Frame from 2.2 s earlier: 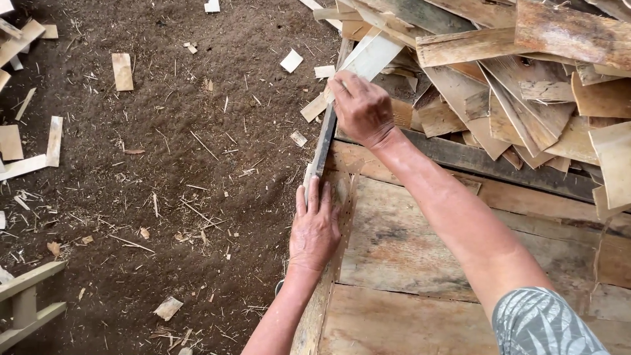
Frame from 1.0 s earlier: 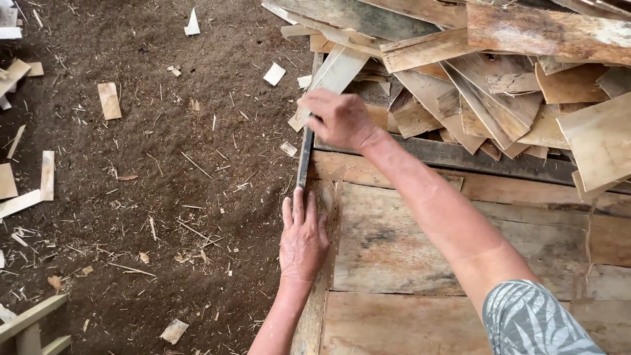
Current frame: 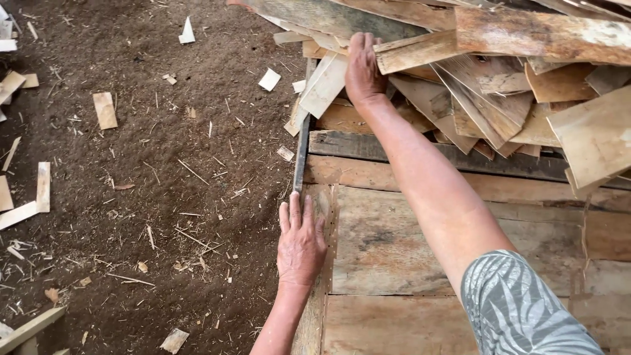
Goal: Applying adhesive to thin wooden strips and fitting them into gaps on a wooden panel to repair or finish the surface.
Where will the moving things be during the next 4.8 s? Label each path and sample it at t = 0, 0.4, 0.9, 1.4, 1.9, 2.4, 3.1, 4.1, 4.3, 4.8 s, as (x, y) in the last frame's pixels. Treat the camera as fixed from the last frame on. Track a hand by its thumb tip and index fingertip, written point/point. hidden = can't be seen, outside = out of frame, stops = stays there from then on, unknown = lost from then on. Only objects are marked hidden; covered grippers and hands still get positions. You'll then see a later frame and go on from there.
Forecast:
short stained wood veneer strip: (436, 111) (436, 111) (423, 94) (425, 101) (442, 233) outside outside outside outside outside
left hand: (320, 223)/(307, 197) (323, 223)/(306, 197) (324, 224)/(308, 198) (324, 224)/(307, 198) (341, 241)/(322, 211) (374, 349)/(377, 340) outside outside outside outside
right hand: (364, 56)/(350, 49) (360, 55)/(349, 40) (421, 114)/(422, 102) (431, 100)/(436, 106) (396, 170)/(405, 149) outside outside outside outside outside

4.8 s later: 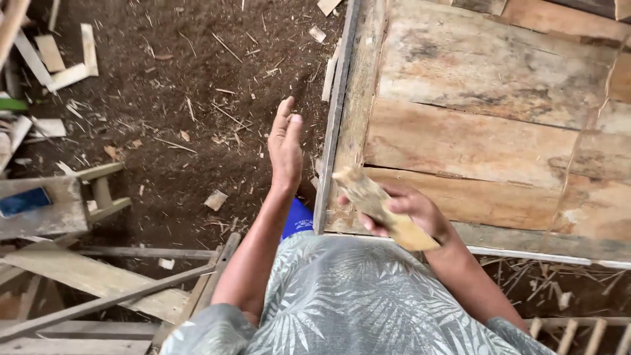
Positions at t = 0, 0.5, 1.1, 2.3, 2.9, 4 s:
short stained wood veneer strip: (383, 208) (423, 71) outside (399, 31) (388, 59) (378, 104)
left hand: (301, 120)/(298, 99) (365, 109)/(360, 84) (364, 107)/(358, 81) (363, 103)/(358, 79) (359, 106)/(358, 79) (361, 104)/(356, 74)
right hand: (388, 205)/(345, 195) (413, 63)/(414, 38) (381, 6)/outside (389, 26)/(401, 2) (375, 53)/(389, 29) (367, 100)/(378, 78)

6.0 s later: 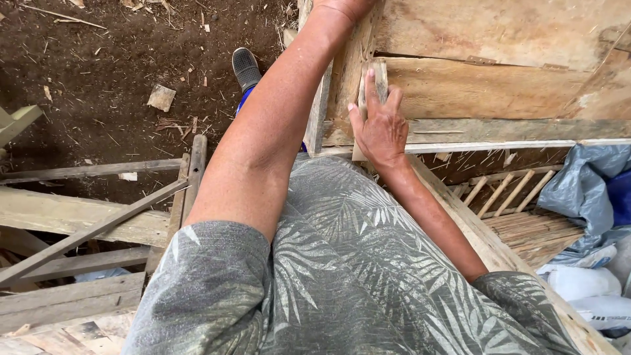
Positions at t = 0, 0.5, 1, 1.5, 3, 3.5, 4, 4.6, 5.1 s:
short stained wood veneer strip: (371, 99) (365, 134) (362, 137) (356, 129) (406, 135) (497, 79) (492, 59) (517, 58) (505, 59)
right hand: (355, 107)/(370, 71) (351, 151)/(358, 119) (353, 155)/(352, 126) (351, 149)/(344, 123) (408, 153)/(388, 136) (489, 98)/(492, 71) (501, 73)/(479, 61) (513, 76)/(500, 59) (516, 74)/(489, 62)

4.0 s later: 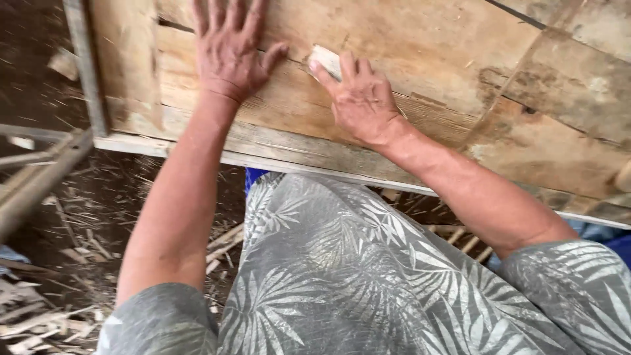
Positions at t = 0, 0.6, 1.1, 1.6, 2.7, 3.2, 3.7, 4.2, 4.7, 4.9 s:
short stained wood veneer strip: (333, 69) (365, 74) (355, 74) (338, 79) (407, 93) (370, 81) (373, 82) (397, 93) (358, 75) (392, 74)
left hand: (296, 49)/outside (295, 48)/outside (293, 46)/outside (297, 50)/outside (325, 68)/outside (316, 56)/outside (313, 56)/outside (312, 80)/(309, 55) (302, 73)/(306, 52) (301, 69)/(303, 50)
right hand: (346, 89)/(316, 66) (362, 97)/(338, 69) (367, 96)/(335, 73) (341, 99)/(323, 74) (399, 110)/(415, 74) (362, 105)/(362, 72) (377, 96)/(361, 76) (389, 112)/(395, 78) (354, 103)/(352, 72) (386, 101)/(392, 72)

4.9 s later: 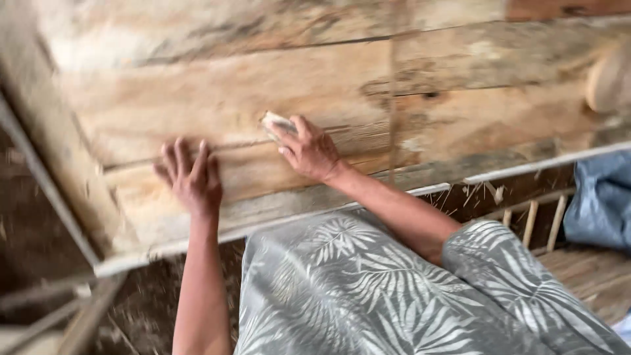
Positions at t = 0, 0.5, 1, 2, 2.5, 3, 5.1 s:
short stained wood veneer strip: (283, 128) (296, 150) stops
roll of brown paper tape: (611, 79) (611, 79) (611, 79) (616, 77) (616, 80) (540, 97) (372, 87)
red utility knife: outside outside outside outside outside hidden (492, 112)
cup with yellow sponge: hidden hidden hidden outside outside (629, 57) (422, 30)
left hand: (214, 157)/(206, 146) (210, 160)/(210, 150) (352, 143)/(345, 131) (613, 86)/(586, 77) (607, 82)/(595, 84) (526, 112)/(504, 109) (286, 113)/(284, 93)
right hand: (282, 151)/(270, 131) (409, 134)/(415, 121) (553, 128)/(549, 128) outside outside outside/(630, 62) (518, 87)/(500, 86)

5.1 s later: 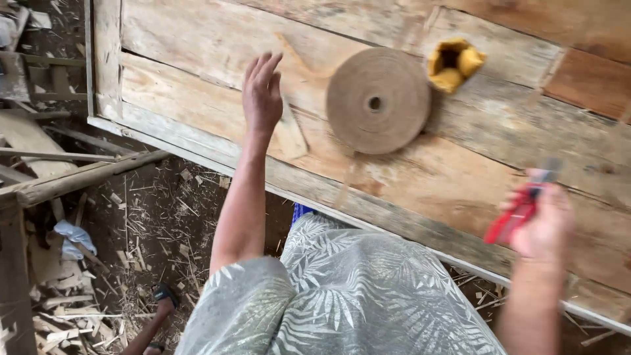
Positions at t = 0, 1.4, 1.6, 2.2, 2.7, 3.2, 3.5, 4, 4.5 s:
red utility knife: (521, 205) (310, 88) (309, 89) (311, 89) (316, 103) (305, 89) (309, 99) (315, 115) (321, 130)
short piece of brown paper tape: hidden hidden hidden hidden (305, 63) (284, 38) (287, 48) (289, 57) (374, 53)
left hand: (276, 71)/(280, 51) (292, 50)/(285, 44) (297, 47)/(288, 44) (306, 59)/(297, 55) (305, 59)/(297, 53) (276, 20)/(281, 31) (269, 34)/(271, 24) (276, 50)/(275, 48) (310, 44)/(313, 26)
right hand: (554, 186)/(536, 176) (298, 91)/(310, 67) (297, 94)/(310, 66) (302, 103)/(311, 73) (310, 118)/(316, 89) (293, 83)/(306, 64) (299, 71)/(306, 53) (303, 71)/(305, 66) (388, 66)/(385, 58)

